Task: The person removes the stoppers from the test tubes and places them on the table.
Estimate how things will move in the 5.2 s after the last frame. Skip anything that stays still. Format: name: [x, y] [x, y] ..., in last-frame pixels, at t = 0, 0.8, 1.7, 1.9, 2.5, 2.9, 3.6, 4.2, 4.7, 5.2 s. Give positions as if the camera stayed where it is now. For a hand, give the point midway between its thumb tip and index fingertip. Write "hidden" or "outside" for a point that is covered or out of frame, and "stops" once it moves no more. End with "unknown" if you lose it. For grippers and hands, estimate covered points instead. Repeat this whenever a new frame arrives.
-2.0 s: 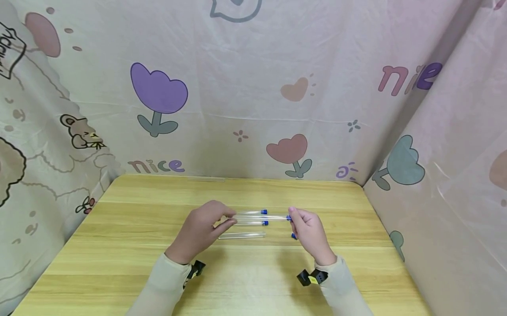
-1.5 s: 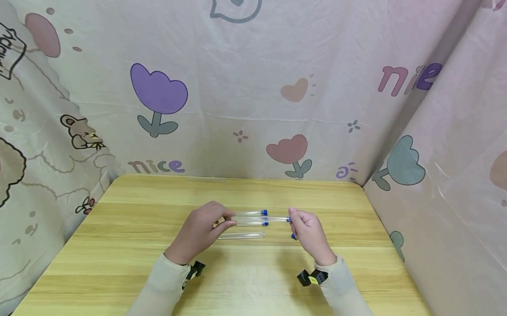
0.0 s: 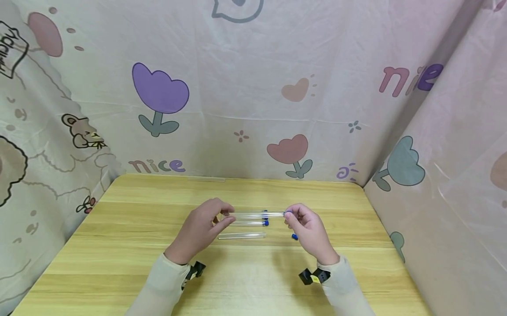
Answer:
clear test tube: [257, 215] [257, 215] [253, 215] [249, 217] [246, 224] [244, 228] stops
blue stopper: [288, 213] [288, 212] [291, 211] [288, 212] [284, 213] [284, 213] [283, 221] [293, 224] [294, 229] [293, 231]
left hand: [228, 218] [225, 222] [225, 218] [223, 222] [222, 225] [219, 231] [217, 233] [217, 233] [217, 233] [215, 229]
right hand: [281, 217] [282, 217] [286, 214] [283, 216] [280, 217] [279, 217] [276, 224] [288, 227] [290, 233] [290, 234]

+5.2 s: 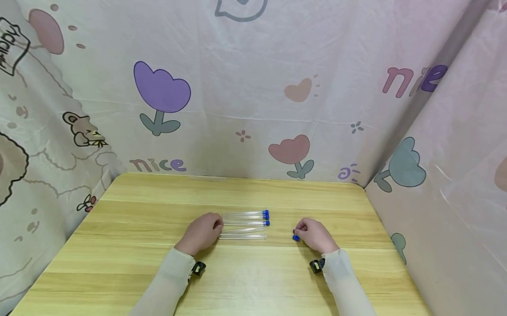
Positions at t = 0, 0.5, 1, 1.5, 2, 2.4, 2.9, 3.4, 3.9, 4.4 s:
clear test tube: [244, 223] [244, 224] [244, 223] [247, 210] [258, 204] [260, 206] [259, 210] [260, 212] [258, 215] [259, 216]
blue stopper: [267, 223] [268, 222] [267, 221] [273, 206] [289, 199] [292, 204] [290, 213] [290, 215] stops
left hand: [216, 229] [218, 230] [218, 228] [220, 216] [225, 211] [225, 212] [225, 211] [226, 212] [226, 215] [228, 218]
right hand: [291, 234] [290, 230] [289, 228] [285, 219] [287, 199] [289, 208] [287, 215] [287, 217] [285, 220] [288, 222]

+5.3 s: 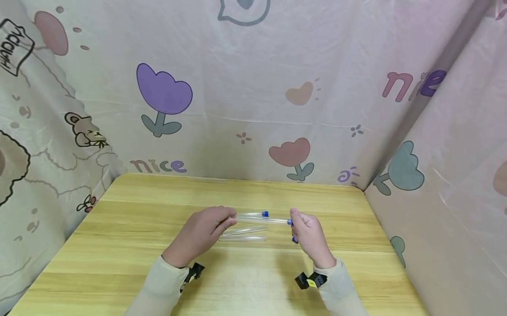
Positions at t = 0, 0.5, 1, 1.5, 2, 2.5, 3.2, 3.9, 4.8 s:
clear test tube: [261, 219] [260, 221] [262, 221] [259, 217] [258, 212] [258, 214] [258, 216] [253, 210] [248, 223]
blue stopper: [290, 222] [290, 224] [292, 223] [289, 218] [289, 212] stops
left hand: [230, 224] [228, 227] [227, 228] [224, 222] [230, 214] [230, 218] [224, 223] [224, 213] [221, 223]
right hand: [291, 224] [291, 226] [293, 225] [286, 219] [284, 211] stops

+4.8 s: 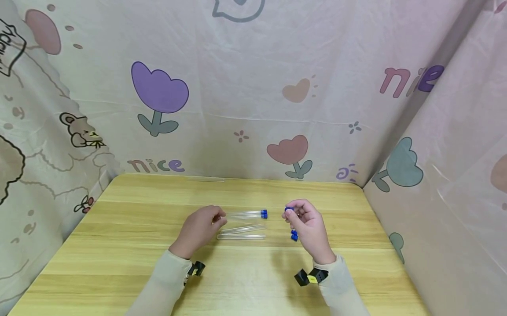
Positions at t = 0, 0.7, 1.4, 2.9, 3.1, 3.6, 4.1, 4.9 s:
clear test tube: [246, 221] [244, 232] stops
blue stopper: [288, 210] [288, 210] [286, 211] [294, 228] [294, 228] [294, 228] hidden hidden
left hand: [219, 222] [217, 227] [215, 232] [213, 229] [213, 228] [213, 219] [216, 216] [214, 222]
right hand: [282, 210] [282, 211] [279, 213] [292, 228] [291, 227] [289, 217] [283, 219] [279, 220]

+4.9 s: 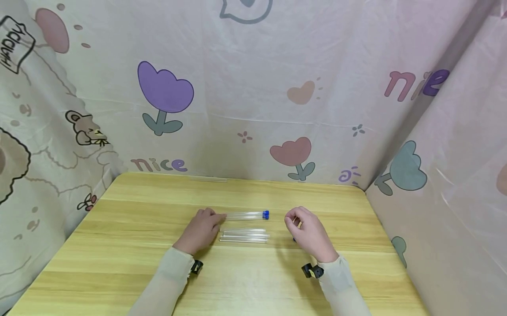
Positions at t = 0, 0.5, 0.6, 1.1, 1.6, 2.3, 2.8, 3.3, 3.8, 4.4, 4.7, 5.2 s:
clear test tube with blue stopper: [246, 218] [242, 223] [242, 223] [241, 217] [239, 217] [229, 194] [256, 207] [261, 212] [265, 216] [266, 220] stops
left hand: [216, 223] [213, 227] [213, 228] [218, 221] [220, 214] [202, 199] [216, 210] [227, 213] [230, 220] [233, 225] [230, 226] [226, 227]
right hand: [281, 222] [281, 222] [280, 222] [280, 222] [280, 223] [280, 222] [281, 213] [289, 217] [293, 221] stops

